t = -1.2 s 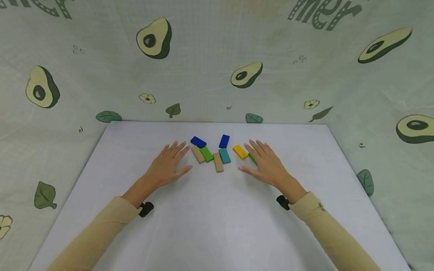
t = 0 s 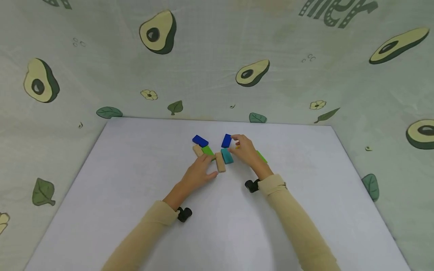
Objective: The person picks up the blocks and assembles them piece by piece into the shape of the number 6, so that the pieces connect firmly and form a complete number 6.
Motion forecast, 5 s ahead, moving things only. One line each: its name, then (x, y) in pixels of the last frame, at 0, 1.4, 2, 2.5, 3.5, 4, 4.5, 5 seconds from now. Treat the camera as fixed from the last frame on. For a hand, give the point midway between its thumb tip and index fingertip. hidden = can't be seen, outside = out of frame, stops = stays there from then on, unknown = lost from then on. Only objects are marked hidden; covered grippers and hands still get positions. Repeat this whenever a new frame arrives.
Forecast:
teal block: (227, 156) (227, 155) (225, 157) (217, 161) (212, 167) stops
dark blue block: (227, 141) (227, 139) (228, 140) (225, 141) (223, 152) stops
plain wooden block: (220, 163) (220, 163) (219, 170) (208, 173) (203, 171) stops
left hand: (217, 165) (226, 156) (224, 158) (216, 163) (211, 169) stops
right hand: (231, 143) (228, 139) (228, 141) (226, 141) (224, 154) stops

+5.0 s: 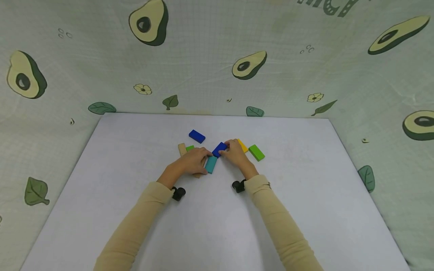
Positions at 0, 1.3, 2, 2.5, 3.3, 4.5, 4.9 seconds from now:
left hand: (211, 165) (207, 160) (195, 158) (183, 152) (181, 153) (182, 154) (183, 158)
right hand: (223, 148) (225, 147) (207, 159) (198, 167) (198, 168) (201, 171) (204, 179)

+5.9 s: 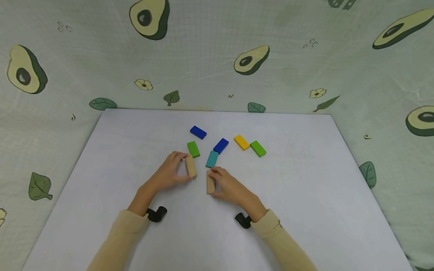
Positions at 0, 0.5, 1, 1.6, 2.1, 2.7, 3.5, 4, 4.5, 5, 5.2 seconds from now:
plain wooden block: (191, 166) (193, 173) (195, 178) (202, 188) (210, 200) (220, 208) (222, 203) stops
left hand: (189, 168) (191, 174) (194, 180) (201, 191) (210, 204) (220, 213) (222, 207) (223, 204) (223, 204) (220, 201) (213, 195)
right hand: (210, 186) (211, 187) (212, 187) (216, 186) (224, 184) (252, 163) (261, 149) stops

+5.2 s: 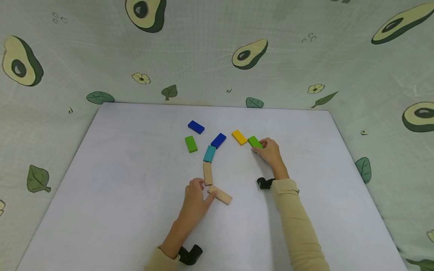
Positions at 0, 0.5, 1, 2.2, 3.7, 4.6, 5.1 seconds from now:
green block: (255, 143) (255, 143) (256, 143) (251, 165) (243, 194) stops
left hand: (210, 190) (204, 169) stops
right hand: (259, 146) (259, 146) (260, 146) (256, 170) (244, 191) stops

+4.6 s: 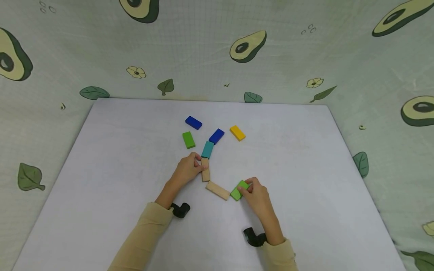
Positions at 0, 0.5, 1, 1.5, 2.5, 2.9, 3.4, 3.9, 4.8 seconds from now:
green block: (239, 190) (239, 190) (239, 192) (232, 196) stops
right hand: (243, 188) (244, 188) (245, 187) (252, 174) (242, 139) (244, 134) (227, 130) (193, 135) (186, 138)

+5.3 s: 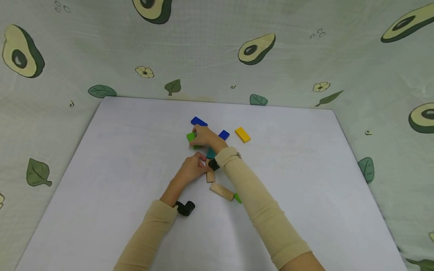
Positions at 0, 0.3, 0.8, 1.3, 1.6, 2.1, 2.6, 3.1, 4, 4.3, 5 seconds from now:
green block: (193, 140) (192, 139) (196, 135) (219, 144) (236, 155) (252, 168) (251, 173) stops
right hand: (191, 139) (191, 137) (194, 133) (219, 143) (238, 153) (255, 166) (257, 171) (257, 171) (257, 173) (257, 173) (258, 168)

